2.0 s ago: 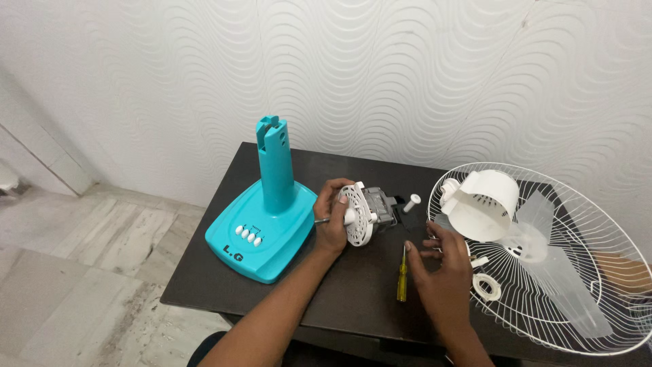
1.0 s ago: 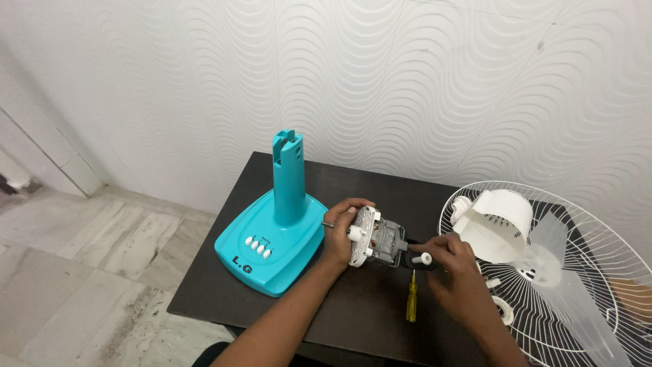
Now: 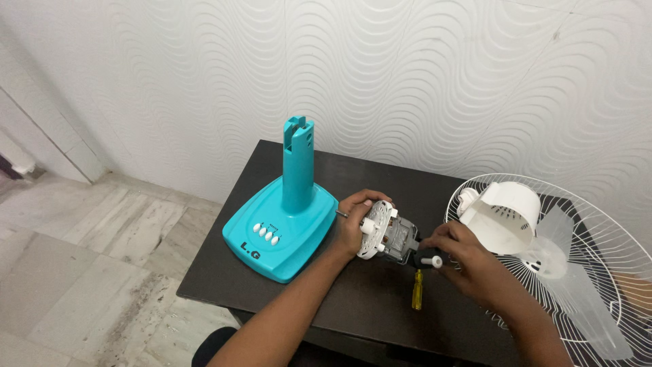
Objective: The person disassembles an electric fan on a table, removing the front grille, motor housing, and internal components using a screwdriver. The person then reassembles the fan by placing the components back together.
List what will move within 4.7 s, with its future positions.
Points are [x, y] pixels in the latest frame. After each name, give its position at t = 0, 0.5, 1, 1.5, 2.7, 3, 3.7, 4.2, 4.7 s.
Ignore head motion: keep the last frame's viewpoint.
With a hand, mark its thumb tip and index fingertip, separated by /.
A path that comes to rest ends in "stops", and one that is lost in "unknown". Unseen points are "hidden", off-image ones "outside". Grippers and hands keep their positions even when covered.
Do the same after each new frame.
white plastic motor housing: [502, 216] [502, 216] [502, 216] [502, 216] [502, 216] [502, 216] [502, 216] [502, 216] [515, 222]
white oscillation knob pin with black cap: [431, 261] [427, 261] [428, 260] [427, 253] [427, 265] [430, 267] [430, 262] [431, 250] [430, 241]
right hand: [433, 272]/[418, 245] [435, 252]/[431, 221] [408, 275]/[419, 233] [411, 268]/[423, 227] [428, 272]/[444, 269] [421, 277]/[448, 282] [424, 271]/[440, 259] [459, 251]/[492, 227] [547, 243]/[557, 235]

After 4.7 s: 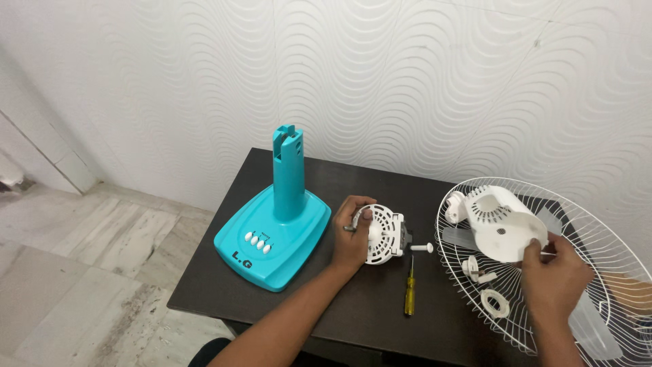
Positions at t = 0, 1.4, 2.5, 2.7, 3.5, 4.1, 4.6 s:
fan motor with white front plate: [385, 234] [391, 218] [379, 220] [378, 221] [397, 230] [439, 230] [433, 236]
white plastic motor housing: [503, 224] [377, 259] [323, 251] [309, 246] [295, 246] [341, 264] [352, 262]
white oscillation knob pin with black cap: [420, 248] [421, 228] [418, 230] [427, 235] [422, 253] [417, 275] [417, 275]
left hand: [371, 208]/[372, 206] [351, 267]/[350, 204] [327, 293]/[302, 238] [320, 285]/[280, 236] [311, 284]/[260, 229] [350, 308]/[310, 250] [354, 302]/[330, 247]
right hand: [534, 244]/[545, 236] [423, 254]/[418, 237] [363, 252]/[372, 204] [360, 241]/[378, 206] [428, 199]/[406, 203] [504, 210]/[462, 208] [496, 214]/[452, 213]

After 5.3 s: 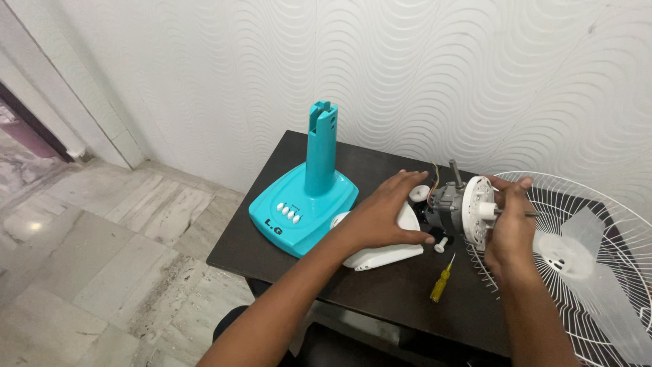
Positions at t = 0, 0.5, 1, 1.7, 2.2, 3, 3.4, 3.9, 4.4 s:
fan motor with white front plate: [456, 207] [473, 230] [416, 237] [409, 228] [428, 220] [393, 196] [389, 192] [395, 194] [409, 203]
white plastic motor housing: [385, 236] [393, 199] [575, 236] [545, 282] stops
white oscillation knob pin with black cap: [441, 244] [441, 244] hidden hidden hidden hidden [429, 244] [441, 231] [432, 233]
left hand: [433, 245]/[428, 171] [417, 213]/[388, 139] [628, 282]/outside [471, 302]/[474, 266] [432, 256]/[430, 182] [377, 181]/[407, 186] [370, 177]/[401, 181] [381, 179]/[405, 185] [397, 189]/[417, 194]
right hand: [532, 181]/[486, 184] [549, 208]/[503, 204] [466, 224]/[438, 215] [465, 226]/[438, 215] [457, 185]/[447, 182] [416, 249]/[419, 234] [420, 242]/[424, 236] [434, 244]/[437, 229] [415, 250]/[420, 229]

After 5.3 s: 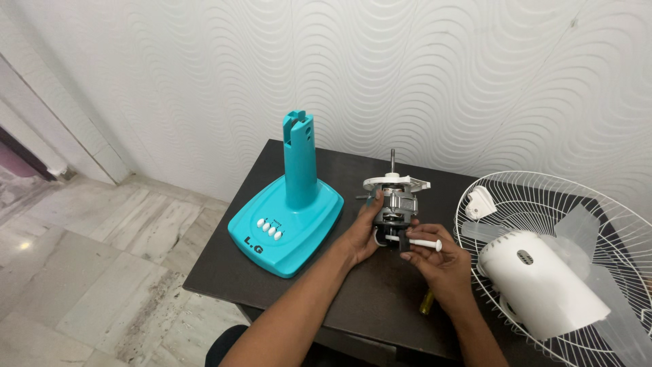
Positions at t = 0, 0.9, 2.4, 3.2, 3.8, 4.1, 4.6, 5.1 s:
white oscillation knob pin with black cap: [421, 243] [421, 245] [414, 238] [415, 228] [414, 229] [414, 238] [414, 235] [415, 231]
left hand: [376, 190]/[405, 196] [385, 201]/[396, 199] [400, 199]/[394, 193] [391, 191]/[400, 195] stops
right hand: [406, 255]/[407, 235] [401, 260]/[405, 239] [425, 240]/[425, 242] [404, 251]/[408, 235] [402, 254]/[409, 234] [402, 256]/[408, 233] [406, 250]/[406, 235] [425, 240]/[424, 222]

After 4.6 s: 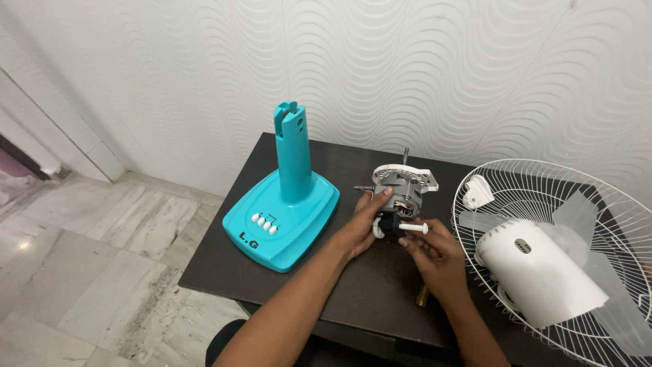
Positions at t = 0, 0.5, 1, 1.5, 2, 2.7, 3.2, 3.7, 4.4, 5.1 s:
fan motor with white front plate: [401, 195] [399, 193] [399, 196] [394, 190] [389, 185] [391, 187] [395, 190] [393, 189] [399, 200] [394, 201]
white plastic motor housing: [539, 272] [539, 272] [539, 272] [539, 272] [539, 272] [539, 272] [539, 272] [524, 237] [496, 233] [498, 234]
white oscillation knob pin with black cap: [411, 227] [412, 224] [412, 229] [405, 219] [396, 208] [403, 211] [413, 219] [414, 222] [412, 240] [417, 236]
left hand: [389, 187]/[396, 190] [389, 186]/[389, 187] [394, 193]/[389, 187] [381, 181]/[401, 188] [368, 175]/[400, 182] [373, 178]/[397, 184] [386, 184]/[390, 184] [392, 187]/[382, 175] [410, 212]/[384, 174] [407, 206]/[374, 179]
right hand: [403, 243]/[402, 228] [422, 232]/[420, 214] [422, 233]/[422, 233] [420, 230]/[419, 228] [396, 243]/[402, 224] [406, 238]/[418, 232] [498, 244]/[547, 213] [499, 252]/[568, 199] [550, 224]/[522, 209] [550, 228]/[522, 214]

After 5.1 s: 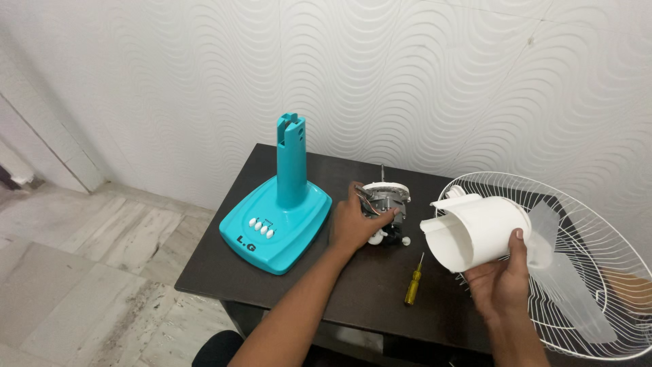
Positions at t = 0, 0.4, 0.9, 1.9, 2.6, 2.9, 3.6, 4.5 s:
fan motor with white front plate: [384, 208] [388, 211] [390, 210] [396, 217] [391, 218] [388, 218] [394, 212] [397, 213]
white plastic motor housing: [476, 232] [482, 218] [477, 216] [476, 219] [447, 207] [461, 206] [484, 204] [505, 261]
white oscillation knob pin with black cap: [404, 241] [410, 240] [417, 236] [424, 240] [419, 237] [420, 235] [427, 215] [426, 216]
left hand: [396, 212]/[366, 188] [380, 196]/[365, 196] [373, 201]/[362, 202] [382, 214]/[363, 217] [371, 230]/[360, 227] [365, 223]/[352, 221] [367, 236]/[367, 226] [394, 207]/[380, 194]
right hand: [518, 231]/[495, 220] [514, 226]/[506, 223] [490, 235]/[504, 218] [488, 238]/[516, 227] [453, 233]/[487, 221] [466, 233]/[499, 225] [485, 229]/[528, 226] [407, 244]/[434, 223]

